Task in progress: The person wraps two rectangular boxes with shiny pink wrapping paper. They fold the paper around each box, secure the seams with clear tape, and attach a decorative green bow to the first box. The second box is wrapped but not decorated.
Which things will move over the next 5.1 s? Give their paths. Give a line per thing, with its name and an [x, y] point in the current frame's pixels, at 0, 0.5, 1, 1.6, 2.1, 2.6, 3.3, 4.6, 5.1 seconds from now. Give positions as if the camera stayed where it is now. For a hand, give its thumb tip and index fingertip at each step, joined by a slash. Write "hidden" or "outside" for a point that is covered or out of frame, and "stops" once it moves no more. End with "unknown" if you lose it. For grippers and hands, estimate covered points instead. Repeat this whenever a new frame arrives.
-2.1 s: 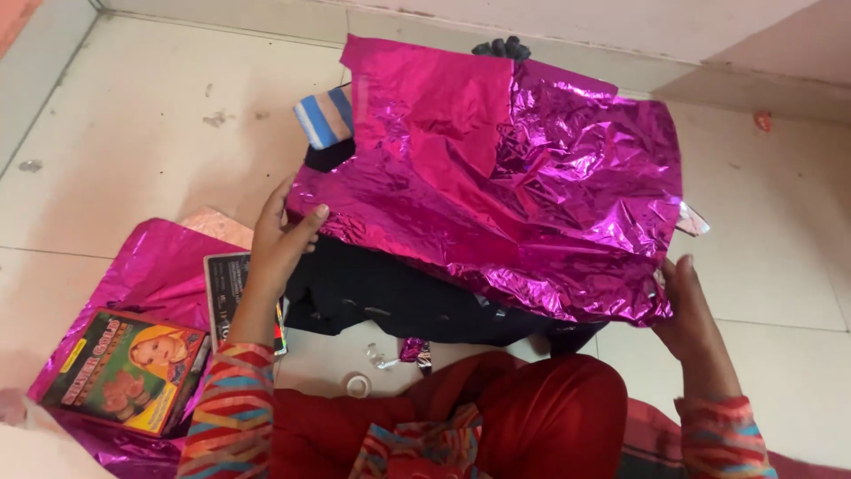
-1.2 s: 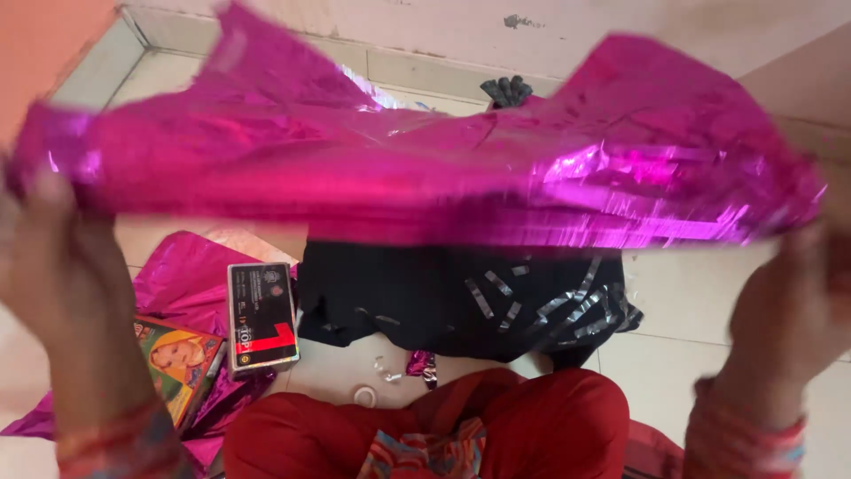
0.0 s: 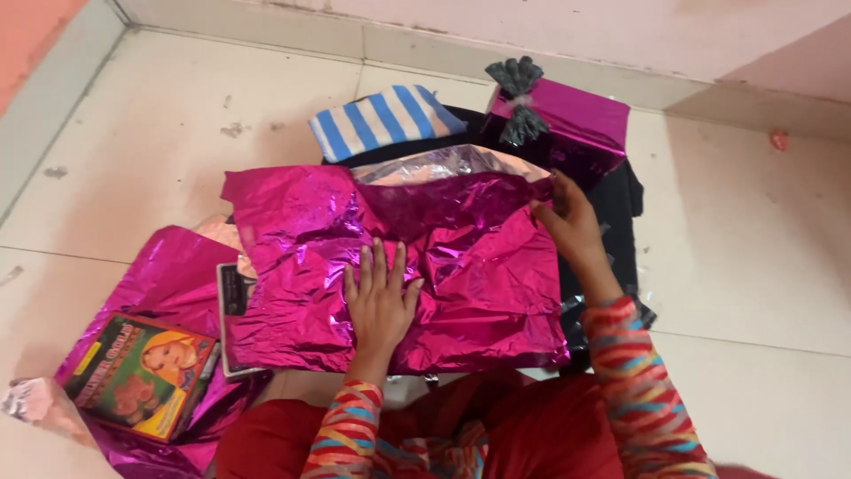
shiny pink wrapping paper sheet: [396, 263] [398, 265] [397, 265] [401, 261] [413, 272] [411, 256] [395, 257] [403, 240] [402, 243]
left hand: [420, 278]/[399, 244] [421, 277]/[402, 242] [420, 280]/[402, 245] [358, 183]/[322, 134] [367, 222]/[368, 206] [339, 205]/[339, 169] [220, 168]/[236, 157] [372, 282]/[359, 248] [372, 362]/[372, 352]
right hand: [533, 205]/[548, 168] [548, 180]/[556, 163] [660, 149]/[679, 133] [421, 344]/[421, 255] [420, 343]/[425, 260] [419, 338]/[422, 254] [417, 339]/[423, 254] [443, 216]/[450, 152] [451, 168]/[460, 160]

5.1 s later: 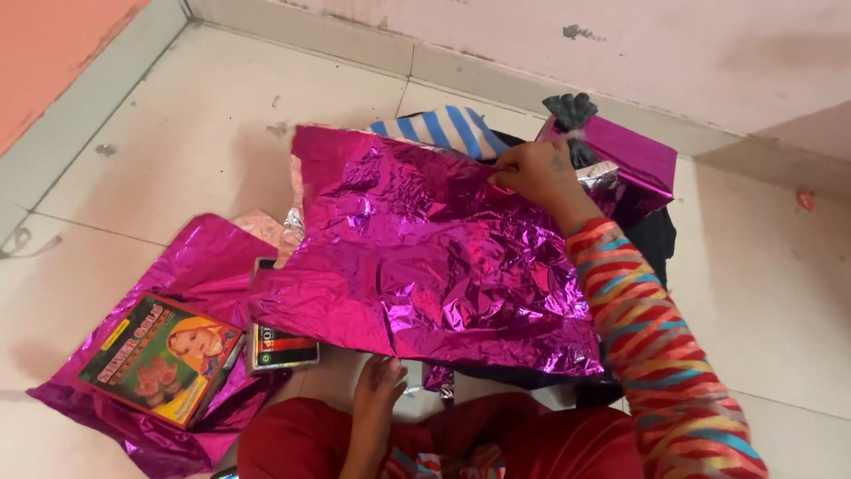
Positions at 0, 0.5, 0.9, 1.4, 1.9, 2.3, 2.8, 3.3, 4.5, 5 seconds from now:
shiny pink wrapping paper sheet: [436, 250] [456, 233] [465, 209] [471, 209] [473, 209] [471, 202] [472, 206] [511, 208] [421, 200] [421, 200]
black box with red number 1: [282, 338] [282, 338] [282, 338] [282, 338] [282, 338] [291, 292] [262, 296] [468, 229] [479, 209] [471, 201]
left hand: [394, 365]/[392, 356] [373, 313]/[369, 313] [392, 305]/[387, 310] [341, 283]/[348, 286] [279, 238]/[281, 242] [327, 327]/[259, 288] [257, 329]/[210, 306] [392, 260]/[406, 228] [407, 230]/[419, 204] [414, 225]/[422, 207]
right hand: [494, 183]/[502, 177] [543, 153]/[549, 144] [430, 276]/[434, 213] [434, 316]/[436, 259] [430, 319]/[437, 256] [426, 321]/[435, 256] [429, 321]/[436, 254] [430, 325]/[438, 261] [465, 270]/[518, 217] [448, 272]/[487, 222]

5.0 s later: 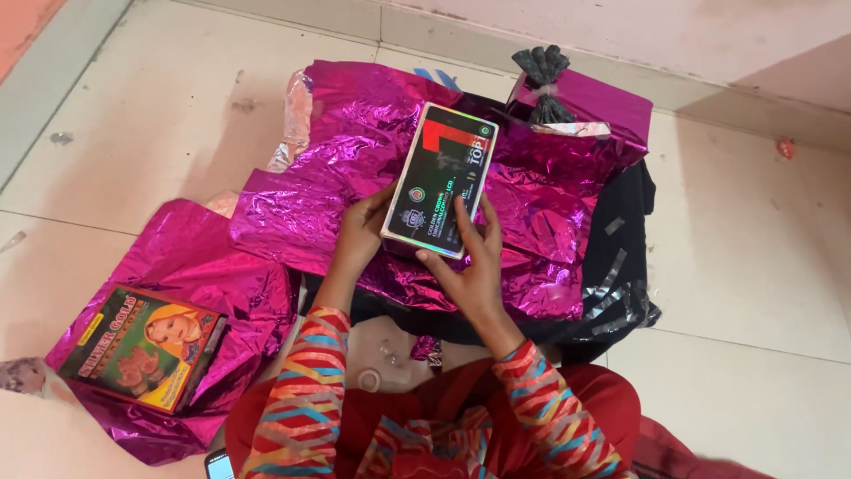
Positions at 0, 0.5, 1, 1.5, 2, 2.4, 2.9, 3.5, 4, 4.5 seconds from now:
shiny pink wrapping paper sheet: [392, 180] [392, 180] [484, 199] [478, 207] [485, 202] [468, 200] [454, 197] [401, 177] [426, 184] [416, 196]
black box with red number 1: [440, 180] [434, 180] [434, 180] [469, 170] [469, 170] [463, 184] [451, 188] [417, 182] hidden hidden
left hand: [391, 205]/[399, 187] [320, 230]/[277, 211] [327, 220]/[323, 205] [415, 285]/[427, 271] [414, 294]/[429, 274] [411, 319]/[428, 291] [391, 326]/[394, 308] [490, 323]/[494, 306] [438, 231]/[431, 161] [444, 211]/[405, 188]
right hand: [423, 255]/[462, 200] [417, 254]/[450, 200] [415, 252]/[449, 198] [455, 263]/[460, 219] [467, 231]/[504, 187] [437, 204]/[481, 185] [435, 210]/[459, 177] [423, 210]/[407, 169] [452, 352]/[477, 295] [506, 288]/[503, 286]

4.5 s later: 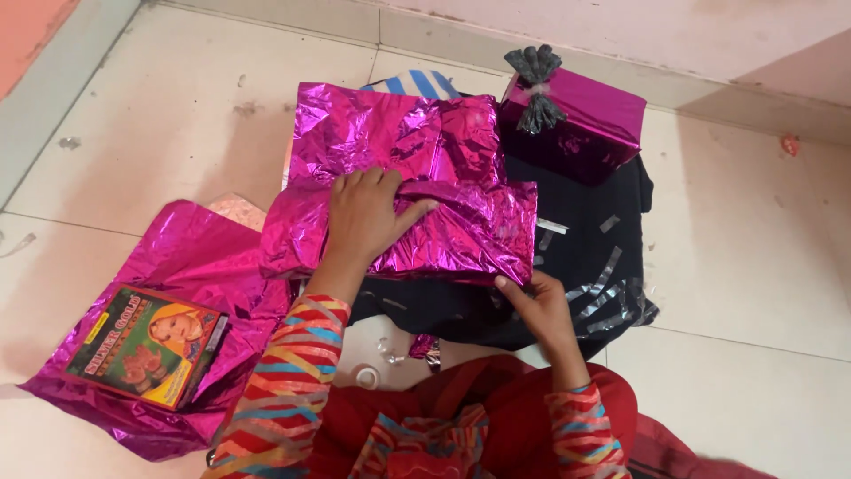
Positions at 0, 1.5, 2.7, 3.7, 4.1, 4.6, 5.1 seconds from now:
shiny pink wrapping paper sheet: [406, 193] [397, 189] [400, 200] [404, 231] stops
left hand: [432, 206]/[394, 185] [291, 158]/[275, 135] [388, 171]/[389, 155] [386, 236]/[394, 219] [383, 236]/[391, 218] [327, 255]/[324, 248] [372, 243]/[359, 220]
right hand: [498, 283]/[495, 281] [405, 242]/[435, 182] [395, 252]/[431, 183] [493, 169]/[488, 171] [490, 226]/[475, 203] [403, 216]/[402, 179] [402, 216]/[401, 177]

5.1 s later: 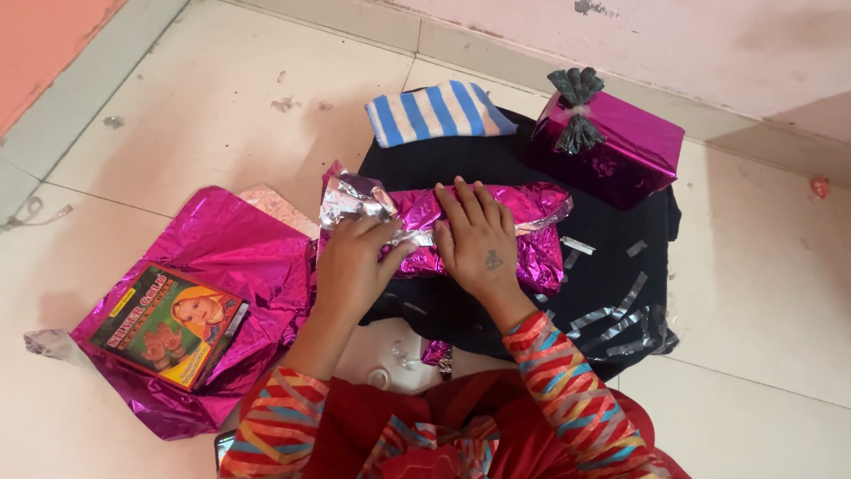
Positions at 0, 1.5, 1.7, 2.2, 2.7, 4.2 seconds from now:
left hand: [411, 245]/[400, 222] [370, 314]/[358, 307] [326, 308]/[317, 308] [379, 310]/[367, 291] [350, 224]/[365, 153] [387, 233]/[391, 224]
right hand: [440, 222]/[443, 185] [438, 223]/[437, 185] [437, 223]/[436, 185] [436, 223]/[436, 182] [441, 223]/[441, 182] [440, 233]/[433, 209]

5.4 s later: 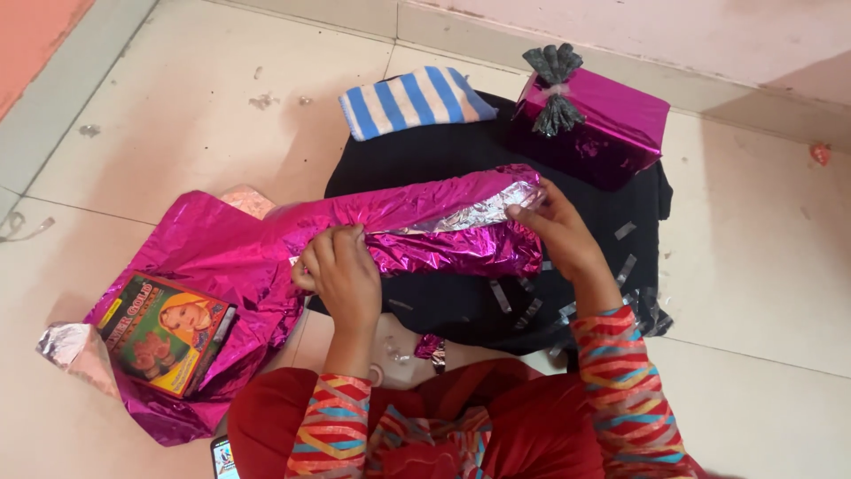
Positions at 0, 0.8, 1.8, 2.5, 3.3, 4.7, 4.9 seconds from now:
right hand: [519, 206]/[526, 174] [514, 217]/[538, 162] [515, 216]/[521, 160] [500, 223]/[517, 215] [530, 217]/[532, 216] [500, 223]/[483, 200] [495, 234]/[480, 221]

